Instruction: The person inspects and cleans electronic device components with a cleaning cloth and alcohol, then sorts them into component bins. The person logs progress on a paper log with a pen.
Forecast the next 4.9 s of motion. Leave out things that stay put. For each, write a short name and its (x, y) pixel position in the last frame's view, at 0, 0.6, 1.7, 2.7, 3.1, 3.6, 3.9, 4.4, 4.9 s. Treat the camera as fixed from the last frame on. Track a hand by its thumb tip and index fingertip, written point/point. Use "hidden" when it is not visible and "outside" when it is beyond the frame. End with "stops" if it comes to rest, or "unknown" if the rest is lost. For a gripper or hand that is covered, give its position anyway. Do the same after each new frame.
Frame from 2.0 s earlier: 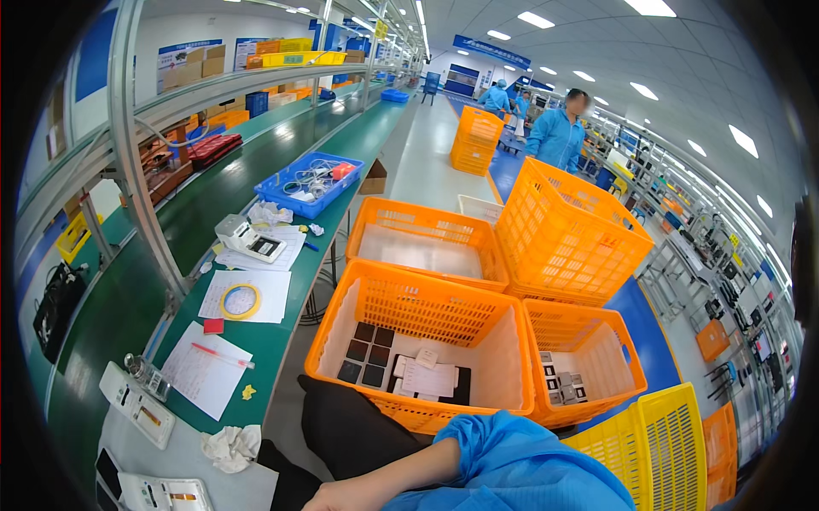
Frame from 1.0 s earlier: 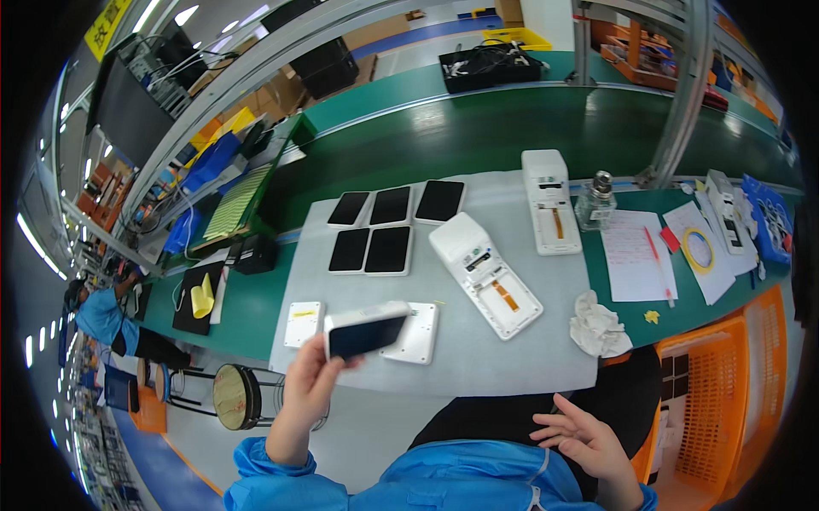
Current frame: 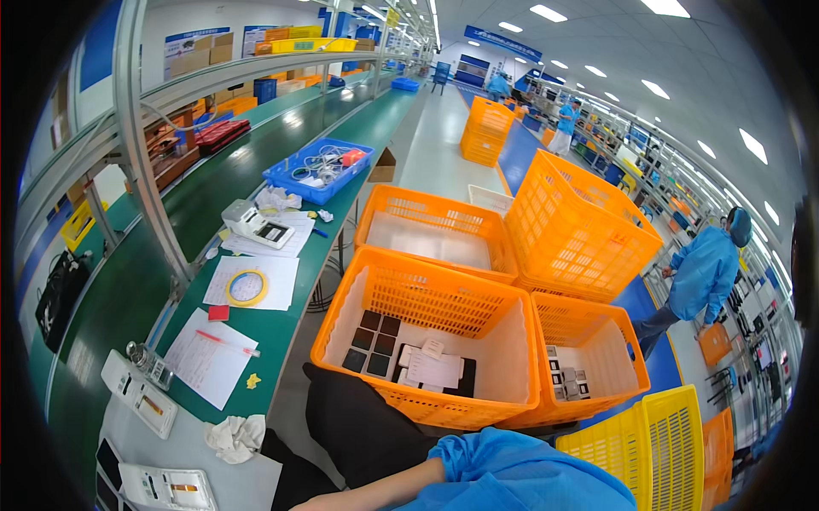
right hand: outside outside/(285, 494) (351, 510)/(332, 495) (304, 497)/(292, 493) (317, 502)/(300, 497) outside/(296, 507) outside outside/(324, 509) outside/(319, 502)

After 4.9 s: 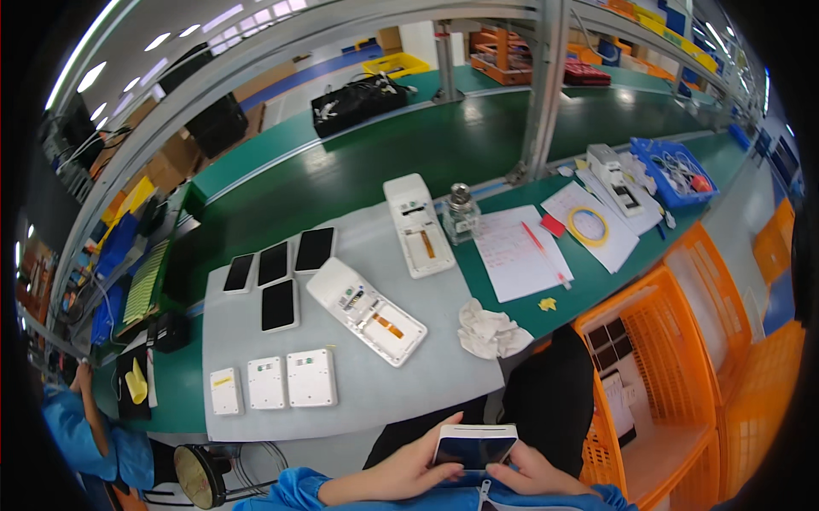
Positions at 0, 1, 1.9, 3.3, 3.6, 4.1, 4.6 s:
white square device with black screen: (475, 447) (485, 459) (480, 438) (508, 437) stops
left hand: (460, 472)/(458, 418) (434, 492)/(447, 420) (436, 447)/(452, 396) (443, 440)/(493, 447) (446, 451)/(485, 449) (445, 439)/(478, 440) (453, 446)/(486, 443)
right hand: (485, 472)/(485, 434) (528, 443)/(502, 422) (508, 409)/(477, 414) (561, 411)/(541, 433) (560, 410)/(543, 433) (571, 384)/(532, 427) (566, 390)/(536, 422)

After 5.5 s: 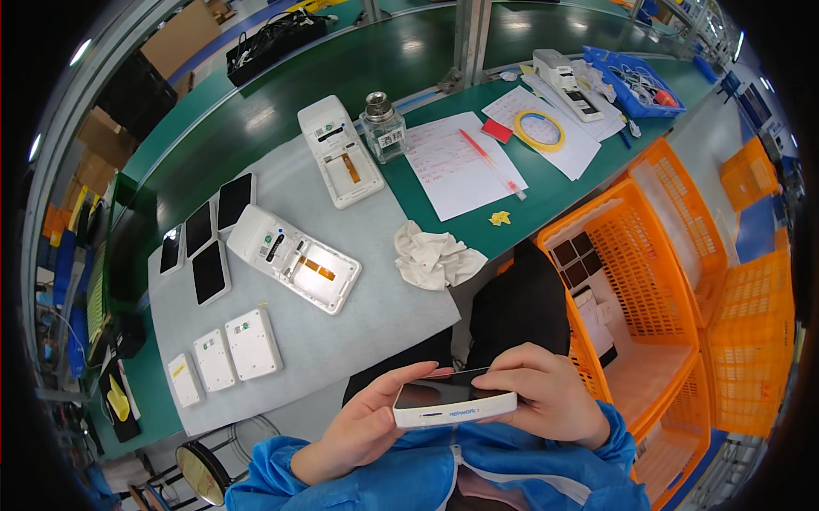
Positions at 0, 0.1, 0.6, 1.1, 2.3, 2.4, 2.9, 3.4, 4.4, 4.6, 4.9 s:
white square device with black screen: (454, 397) (456, 398) (458, 402) (195, 333) (167, 329) stops
white square device with black screen: (170, 249) (170, 249) (170, 249) (170, 249) (363, 392) (400, 392) (440, 448) (448, 404) (463, 413) stops
left hand: (388, 407)/(433, 362) (394, 409)/(433, 362) (415, 444)/(432, 360) (178, 346)/(182, 335) (369, 429)/(324, 360) (413, 438)/(363, 359) (400, 456)/(419, 430) (418, 422)/(412, 361) (409, 443)/(420, 374) stops
right hand: (487, 415)/(479, 384) (489, 416)/(479, 384) (494, 417)/(482, 390) (432, 368)/(416, 333) (401, 442)/(394, 365) (420, 415)/(426, 372) (487, 461)/(458, 431) (475, 416)/(471, 378) (531, 394)/(496, 371) (534, 392)/(499, 370) (538, 383)/(499, 367)

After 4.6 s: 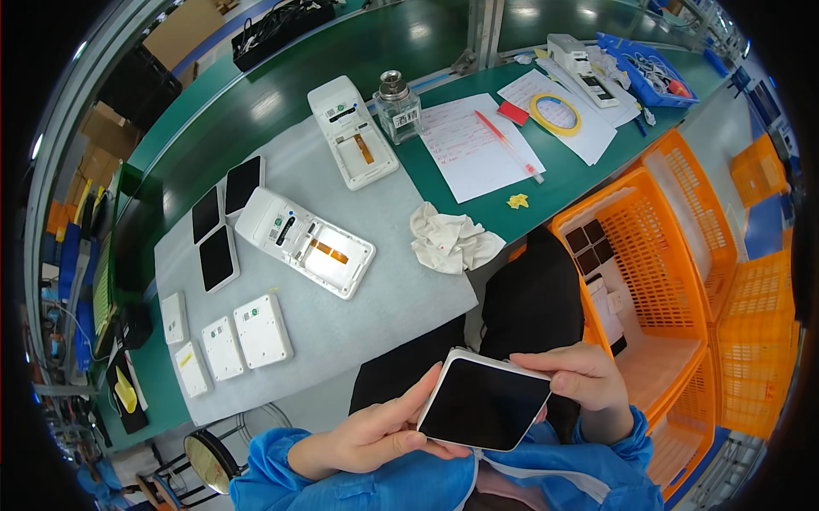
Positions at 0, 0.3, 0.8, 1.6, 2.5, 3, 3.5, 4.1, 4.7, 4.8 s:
white square device with black screen: (485, 401) (485, 398) (490, 392) (464, 361) (474, 377) (157, 267) (168, 260) stops
white square device with black screen: (206, 215) (206, 215) (206, 215) (206, 215) (206, 215) (206, 215) (206, 212) (337, 370) (451, 385) (462, 386)
left hand: (427, 434)/(439, 363) (422, 432)/(437, 360) (445, 452)/(449, 344) (391, 358)/(476, 369) (427, 405)/(446, 372) (147, 278)/(156, 272) (229, 206)/(211, 233) (375, 360)/(337, 309) (435, 437)/(456, 407) (428, 425)/(456, 386)
right hand: (554, 381)/(518, 358) (558, 371)/(519, 355) (526, 325)/(488, 339) (524, 348)/(506, 356) (526, 338)/(511, 357) (529, 285)/(505, 307) (514, 292)/(491, 303) (501, 347)/(480, 291) (533, 411)/(512, 378) (526, 406)/(504, 372)

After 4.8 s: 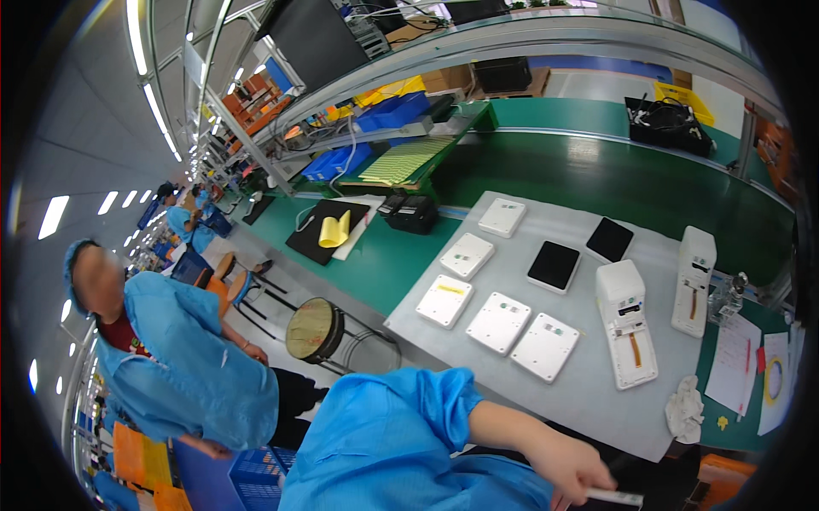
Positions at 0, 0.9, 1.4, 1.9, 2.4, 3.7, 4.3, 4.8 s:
white square device with black screen: (614, 497) (629, 493) outside (614, 503) (630, 482) (649, 472) (639, 489) (640, 488)
left hand: (574, 502)/(606, 495) outside/(645, 466) (583, 503)/(625, 488) (596, 501)/(629, 472) (602, 465)/(624, 453) (616, 449)/(632, 440) (590, 481)/(625, 458) (597, 486)/(619, 461)
right hand: outside outside/(634, 494) outside outside/(623, 504) outside/(628, 488) outside/(641, 491) outside/(641, 494) (616, 509)/(632, 493)

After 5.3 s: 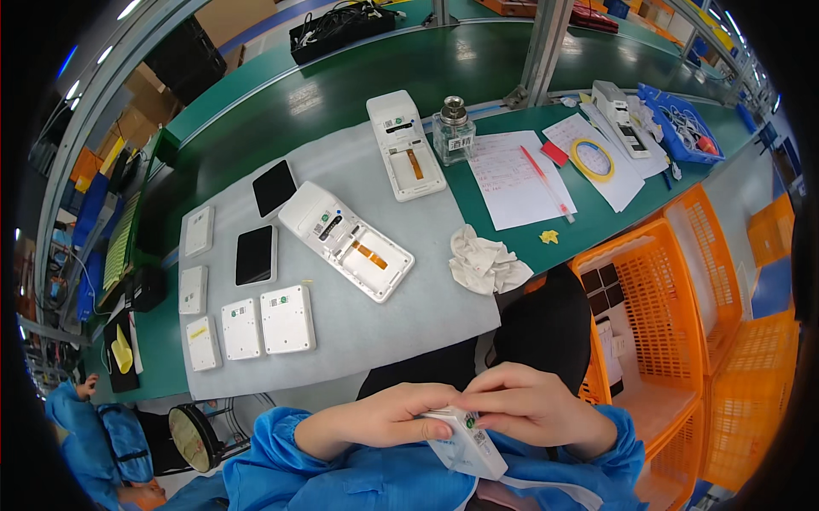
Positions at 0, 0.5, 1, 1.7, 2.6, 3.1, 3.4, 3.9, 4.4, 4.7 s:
white square device with black screen: (466, 442) (462, 441) (456, 400) (461, 402) (472, 383) (459, 407) (462, 370) (469, 410) (472, 395) (461, 407)
left hand: (446, 430)/(466, 410) (451, 419)/(473, 410) (450, 367)/(460, 368) (447, 408)/(461, 370) (427, 413)/(438, 344) (422, 417)/(442, 361) (447, 409)/(438, 329) (427, 431)/(447, 368) (443, 415)/(450, 367) (414, 430)/(442, 373)
right hand: (484, 418)/(467, 396) (477, 412)/(475, 403) (459, 406)/(467, 392) (466, 371)/(464, 358) (490, 402)/(485, 381) (509, 397)/(490, 385) (495, 404)/(484, 373) (518, 407)/(499, 384) (511, 405)/(508, 374) (517, 405)/(502, 376)

